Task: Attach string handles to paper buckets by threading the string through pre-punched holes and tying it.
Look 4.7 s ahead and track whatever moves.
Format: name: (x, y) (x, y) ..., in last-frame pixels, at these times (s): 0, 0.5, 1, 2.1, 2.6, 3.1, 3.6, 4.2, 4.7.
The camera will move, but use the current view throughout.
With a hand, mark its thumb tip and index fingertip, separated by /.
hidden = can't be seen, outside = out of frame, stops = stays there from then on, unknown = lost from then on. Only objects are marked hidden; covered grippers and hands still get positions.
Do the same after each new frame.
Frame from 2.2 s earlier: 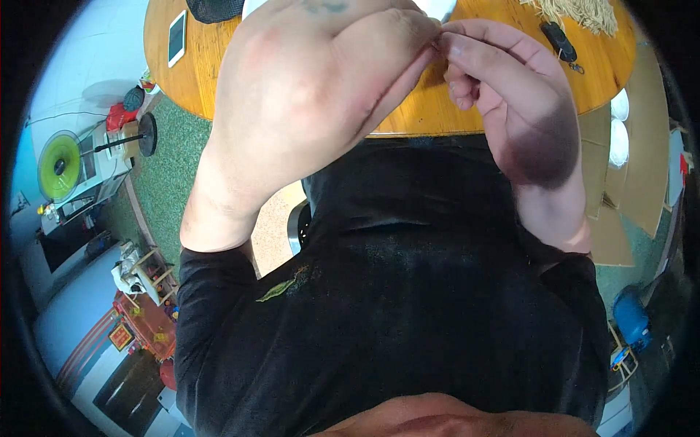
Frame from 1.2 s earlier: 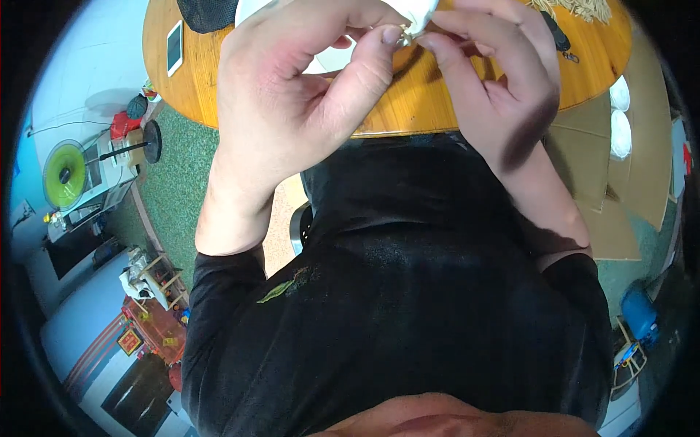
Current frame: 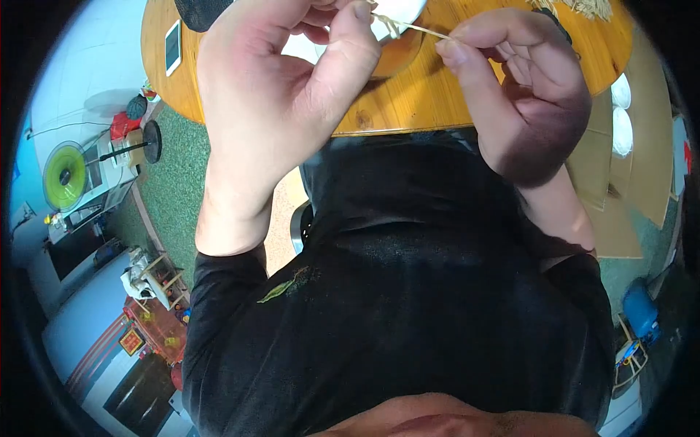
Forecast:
orange paper bucket with white interior: (330, 11) (339, 16) (344, 10) (349, 1) stops
piece of beige twine: (410, 26) (398, 46) (426, 47) (445, 35) (519, 81) (486, 33) (462, 8) outside outside
left hand: (367, 8)/(359, 16) (350, 48)/(365, 35) (388, 86)/(392, 83) (443, 58)/(449, 33) (416, 75)/(400, 66) (407, 41)/outside (375, 16)/outside outside outside
right hand: (457, 62)/(461, 46) (458, 47)/(439, 17) (477, 23)/(496, 18) (419, 82)/(429, 68) (431, 95)/(445, 85) (428, 93)/(440, 88) (436, 64)/(434, 49) (428, 5)/(415, 9) (432, 20)/(413, 14)

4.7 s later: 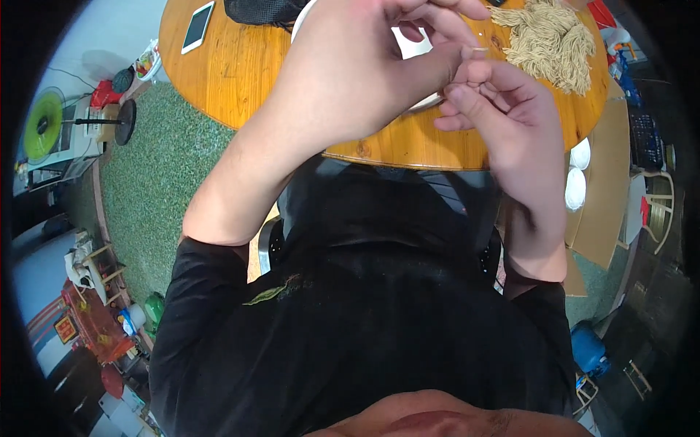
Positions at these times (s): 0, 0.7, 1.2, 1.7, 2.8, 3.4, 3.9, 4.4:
orange paper bucket with white interior: (377, 46) (377, 46) (377, 46) (377, 46) (377, 46) (386, 48) (396, 61) (410, 58)
piece of beige twine: (476, 60) (479, 84) (479, 83) (472, 84) (481, 99) (474, 103) (472, 111) (478, 112)
left hand: (457, 53)/(482, 13) (459, 99)/(473, 59) (461, 87)/(471, 48) (454, 86)/(461, 53) (453, 93)/(460, 68) (451, 75)/(457, 61) (431, 90)/(445, 60) (440, 137)/(452, 113)
right hand: (458, 85)/(444, 76) (470, 85)/(458, 80) (482, 82)/(466, 77) (483, 84)/(472, 75) (459, 97)/(473, 93) (452, 102)/(465, 101) (476, 120)/(495, 114) (468, 132)/(478, 128)

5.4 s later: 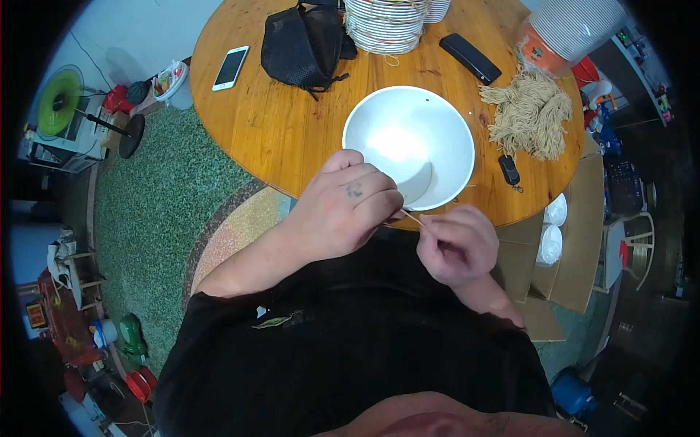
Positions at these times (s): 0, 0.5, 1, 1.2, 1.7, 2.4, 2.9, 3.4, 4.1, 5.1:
orange paper bucket with white interior: (408, 147) (379, 138) (398, 152) (390, 146) (373, 152) (376, 122) (373, 128) (379, 135) (382, 133) (380, 128)
piece of beige twine: (413, 217) (417, 234) (451, 218) (450, 215) (394, 212) (432, 115) (425, 116) (432, 120) (400, 167) (449, 127)
left hand: (391, 211)/(393, 203) (354, 175)/(346, 147) (386, 243)/(385, 165) (396, 228)/(390, 194) (320, 219)/(312, 174) (394, 211)/(399, 169) (349, 170)/(332, 140) (434, 197)/(434, 147) (393, 170)/(395, 155) (413, 176)/(409, 148)
right hand: (424, 225)/(429, 224) (453, 267)/(440, 234) (476, 260)/(475, 250) (487, 248)/(488, 233) (471, 250)/(473, 240) (541, 124)/(511, 119) (482, 120)/(465, 108) (466, 103)/(440, 106) (462, 152)/(479, 138) (508, 106)/(500, 118)

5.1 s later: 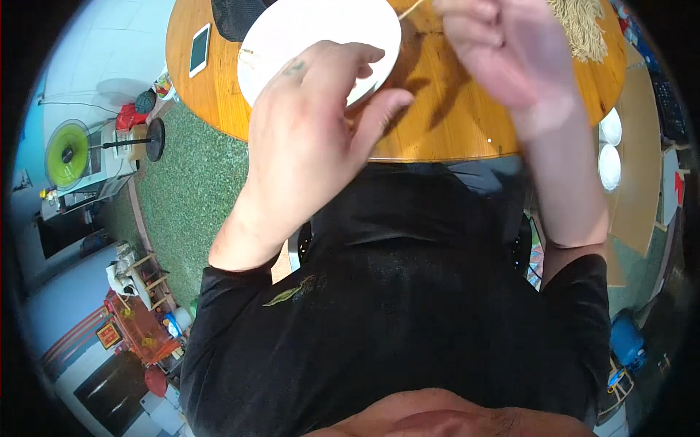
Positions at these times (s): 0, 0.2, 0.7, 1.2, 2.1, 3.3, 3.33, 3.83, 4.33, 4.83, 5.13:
orange paper bucket with white interior: (319, 49) (321, 53) (325, 63) (331, 64) (343, 69) (348, 70) (350, 70) (354, 78) (355, 77) (362, 82) (351, 79)
piece of beige twine: (409, 12) (417, 28) (392, 63) (397, 64) (400, 66) (393, 65) (394, 65) (402, 88) (416, 75) (417, 74) (394, 70)
left hand: (397, 96)/(375, 61) (372, 101)/(374, 66) (347, 105)/(362, 72) (347, 77)/(362, 55) (367, 84)/(377, 70) (372, 74)/(372, 70) (370, 77)/(371, 71) (383, 90)/(390, 75) (406, 101)/(399, 77) (395, 99)/(397, 76) (370, 77)/(362, 76)
right hand: outside (479, 1)/(475, 10) (410, 97)/(412, 96) (414, 94)/(430, 89) (407, 93)/(417, 89) (401, 82)/(404, 74) (398, 79)/(401, 74) (403, 86)/(396, 85) (410, 79)/(394, 80) (421, 97)/(411, 96) (400, 86)/(396, 85)

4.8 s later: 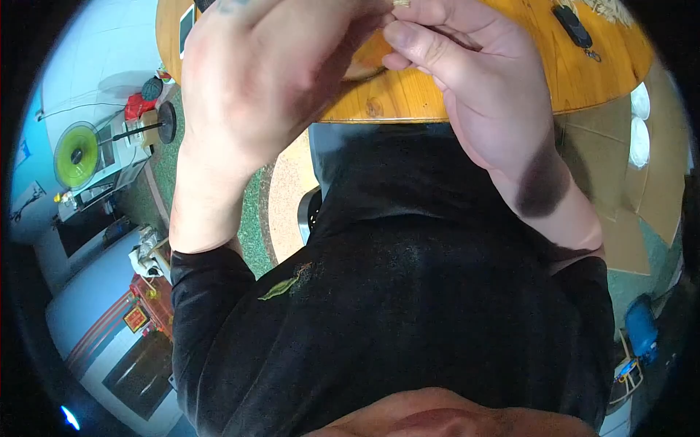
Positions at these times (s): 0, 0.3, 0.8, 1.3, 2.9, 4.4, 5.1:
orange paper bucket with white interior: (324, 22) (320, 24) (305, 26) (309, 25) (295, 23) stops
piece of beige twine: (400, 4) (375, 7) (366, 7) (373, 17) outside (407, 5) (390, 6)
left hand: (381, 40)/(375, 11) (348, 20)/(335, 19) (347, 3)/(353, 22) (363, 6)/(361, 18) outside (371, 32)/outside (402, 21)/outside
right hand: (407, 30)/(391, 29) (385, 26)/(380, 24) (390, 21)/outside (400, 25)/(403, 14) (399, 15)/(393, 21) (407, 2)/(396, 10) (428, 30)/(423, 10)

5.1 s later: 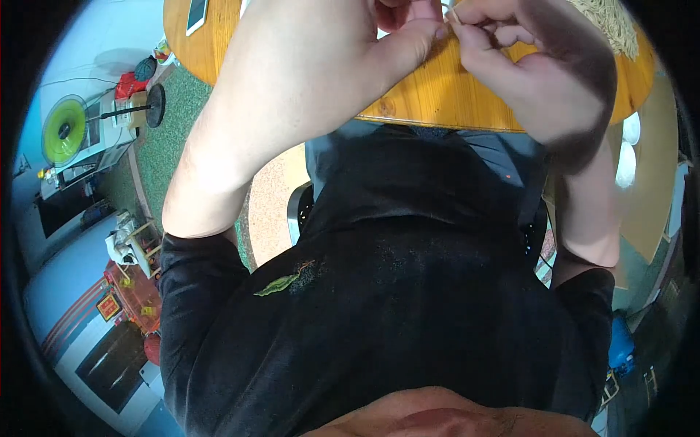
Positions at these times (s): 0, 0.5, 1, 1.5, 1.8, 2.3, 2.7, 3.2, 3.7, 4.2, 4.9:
orange paper bucket with white interior: (355, 5) (355, 8) (348, 9) (357, 13) (360, 17) (360, 22) (366, 22) (349, 6) (314, 30) outside hidden
piece of beige twine: (453, 15) (458, 16) (443, 8) (438, 22) (439, 27) (444, 39) (448, 43) (437, 43) (241, 18) outside hidden
left hand: (477, 33)/outside (467, 19)/outside (399, 8)/outside (407, 29)/(413, 18) (403, 37)/(399, 38) (411, 52)/(420, 42) (420, 51)/(423, 47) (410, 32)/(415, 21) (308, 141)/(305, 128) (150, 129)/(191, 91) (366, 56)/(342, 26)
right hand: (469, 42)/(471, 24) (469, 21)/(469, 13) (475, 16)/outside (469, 32)/(472, 5) (463, 27)/outside (467, 42)/(491, 9) (470, 57)/(498, 11) (466, 59)/(473, 2) (421, 147)/(435, 42) (522, 142)/(490, 11) unknown

